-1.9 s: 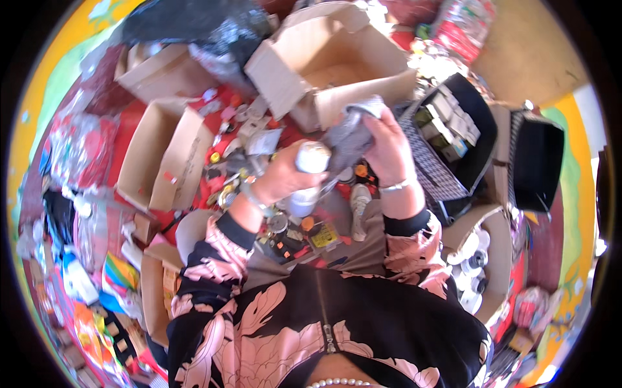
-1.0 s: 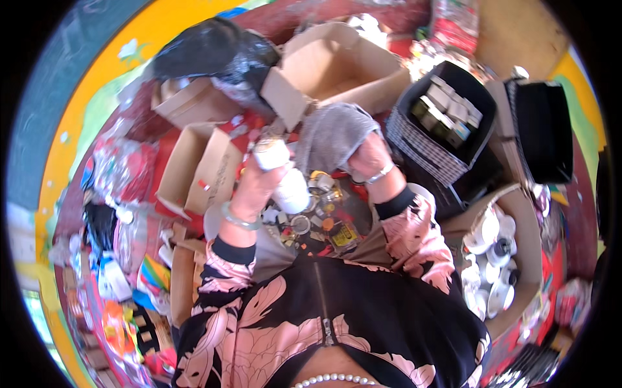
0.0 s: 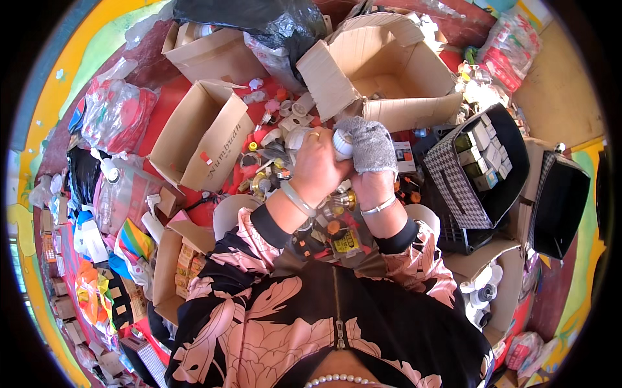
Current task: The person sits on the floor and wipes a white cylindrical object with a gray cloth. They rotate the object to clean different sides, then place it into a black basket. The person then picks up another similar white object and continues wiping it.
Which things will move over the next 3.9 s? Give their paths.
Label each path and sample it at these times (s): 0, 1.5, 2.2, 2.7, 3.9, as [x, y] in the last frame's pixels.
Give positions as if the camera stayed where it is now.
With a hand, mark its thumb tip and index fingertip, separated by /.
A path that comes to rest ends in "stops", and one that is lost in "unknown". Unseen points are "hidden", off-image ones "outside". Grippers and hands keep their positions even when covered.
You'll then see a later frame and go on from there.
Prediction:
white cylindrical light bulb: [342, 145] [358, 175] [345, 175] [352, 180] [349, 174]
gray cloth: [370, 145] [379, 155] [373, 169] [372, 163] [368, 161]
left hand: [349, 159]/[334, 139] [358, 188]/[361, 154] [352, 190]/[349, 155] [351, 187]/[350, 161] [345, 181]/[347, 160]
right hand: [361, 134]/[355, 126] [370, 143]/[361, 138] [359, 159]/[349, 148] [355, 145]/[346, 143] [357, 146]/[354, 146]

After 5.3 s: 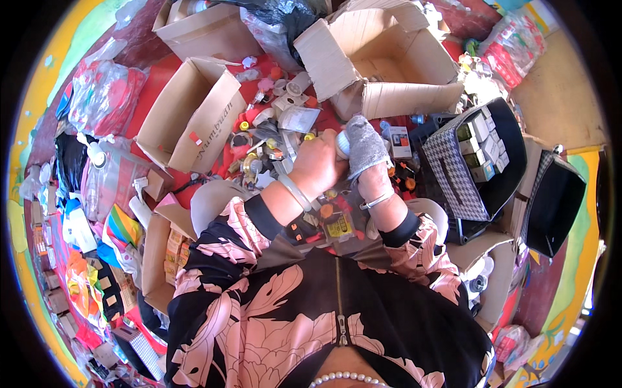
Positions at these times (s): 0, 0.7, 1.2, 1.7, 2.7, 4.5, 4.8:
white cylindrical light bulb: [343, 145] [343, 148] [361, 164] [341, 172] hidden [346, 159] [346, 158]
gray cloth: [365, 145] [363, 142] [373, 140] [389, 140] [360, 145] [377, 146] [372, 148]
left hand: [346, 161]/[332, 142] [345, 162]/[335, 145] [351, 168]/[351, 149] [358, 165]/[364, 140] [348, 183]/[343, 160] [363, 178]/[365, 147] [353, 179]/[349, 151]
right hand: [343, 136]/[344, 129] [343, 137]/[342, 125] [363, 124]/[358, 128] [401, 120]/[380, 100] [355, 141]/[351, 129] [362, 137]/[354, 120] [356, 143]/[347, 128]

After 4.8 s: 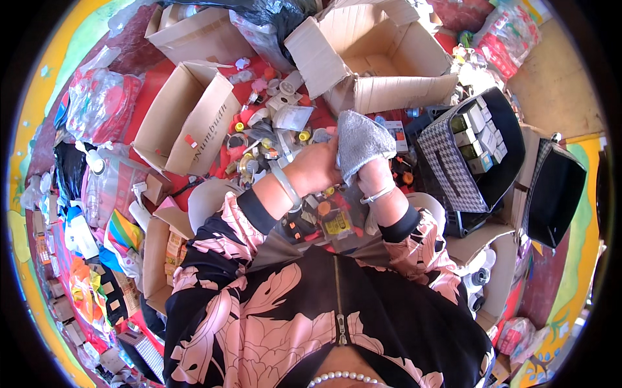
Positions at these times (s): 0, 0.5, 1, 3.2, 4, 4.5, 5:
white cylindrical light bulb: [335, 153] [335, 150] [337, 153] [346, 146] [343, 155] [354, 160] [347, 151]
gray cloth: [363, 142] [389, 136] [373, 155] [382, 139] [364, 145] [375, 139] [366, 138]
left hand: [345, 174]/[340, 146] [348, 167]/[345, 139] [351, 172]/[359, 127] [353, 161]/[346, 135] [355, 171]/[346, 136] [352, 170]/[347, 148] [351, 165]/[341, 140]
right hand: [345, 138]/[336, 123] [393, 103]/[372, 98] [343, 151]/[341, 128] [361, 157]/[361, 126] [344, 146]/[340, 129] [369, 121]/[359, 116] [345, 136]/[338, 121]

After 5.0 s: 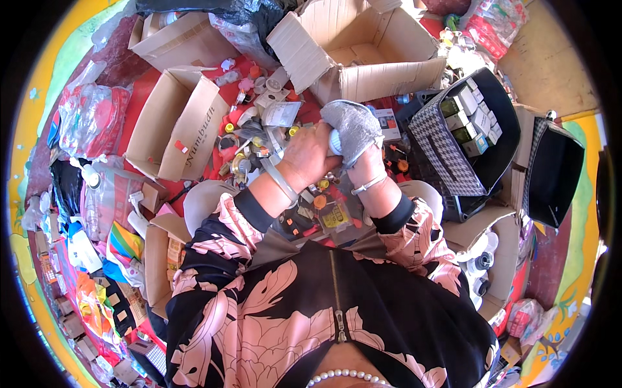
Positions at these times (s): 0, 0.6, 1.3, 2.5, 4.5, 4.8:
white cylindrical light bulb: [335, 143] [331, 148] [331, 156] [304, 121] [291, 113] [296, 112]
gray cloth: [353, 128] [369, 126] [372, 138] [376, 122] [355, 142] [314, 157]
left hand: [340, 157]/[328, 132] [345, 167]/[335, 135] [338, 178]/[346, 152] [282, 91]/[302, 92] [304, 116]/[305, 89] [312, 112]/[310, 93]
right hand: [331, 128]/[323, 112] [372, 103]/[354, 98] [330, 145]/[326, 115] [380, 104]/[368, 95] [320, 132]/[328, 101] [315, 140]/[316, 111]

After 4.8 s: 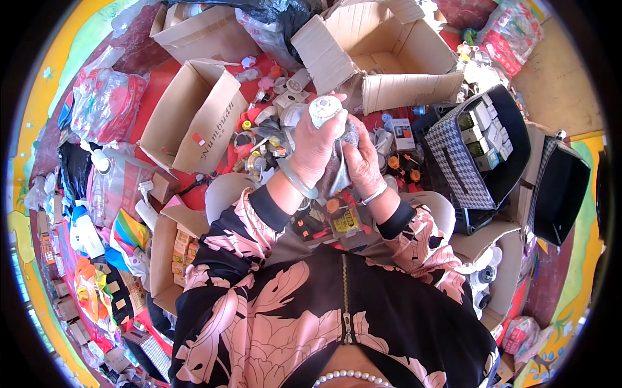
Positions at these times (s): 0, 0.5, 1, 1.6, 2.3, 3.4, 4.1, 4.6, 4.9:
white cylindrical light bulb: [327, 114] [350, 127] [338, 118] [340, 114] [332, 111] [357, 123] [335, 117] [349, 132] [351, 145]
gray cloth: [338, 160] [356, 171] [404, 132] [347, 165] [390, 148] [361, 149] [351, 133] [358, 162] [355, 194]
left hand: [343, 116]/[340, 97] [372, 137]/[363, 109] [320, 98]/[334, 83] [359, 122]/[352, 96] [297, 77]/[321, 77] [368, 133]/[367, 118] [349, 108]/[334, 98] [361, 143]/[358, 120] [357, 147]/[359, 127]
right hand: [341, 144]/[344, 116] [375, 123]/[359, 117] [393, 105]/[372, 98] [360, 133]/[357, 113] [376, 131]/[365, 113] [351, 160]/[357, 126] [338, 150]/[362, 120] [355, 180]/[348, 141] [362, 187]/[341, 159]

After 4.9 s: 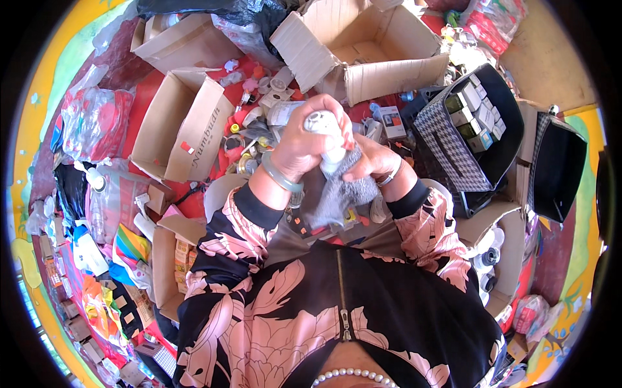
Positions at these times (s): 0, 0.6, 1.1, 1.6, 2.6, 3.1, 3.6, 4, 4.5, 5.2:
white cylindrical light bulb: [328, 139] [308, 109] [328, 147] [300, 110] [312, 115] [316, 122] [301, 120] [283, 116] [293, 108] [323, 130]
gray cloth: [340, 188] [332, 123] [346, 199] [331, 108] [330, 140] [333, 144] [358, 136] [403, 128] [323, 126] [350, 120]
left hand: [334, 140]/[335, 120] [326, 108]/[309, 94] [333, 144]/[336, 121] [320, 104]/[305, 96] [327, 109]/[314, 99] [327, 118]/[317, 102] [271, 90]/[273, 83] [252, 86]/[252, 87] [299, 93]/[295, 92] [315, 104]/[313, 100]
right hand: [346, 180]/[324, 154] [318, 143]/[335, 107] [350, 182]/[322, 155] [315, 138]/[332, 107] [318, 153]/[332, 113] [319, 162]/[329, 123] [362, 124]/[347, 110] [427, 105]/[412, 105] [320, 144]/[327, 105] [348, 106]/[343, 113]

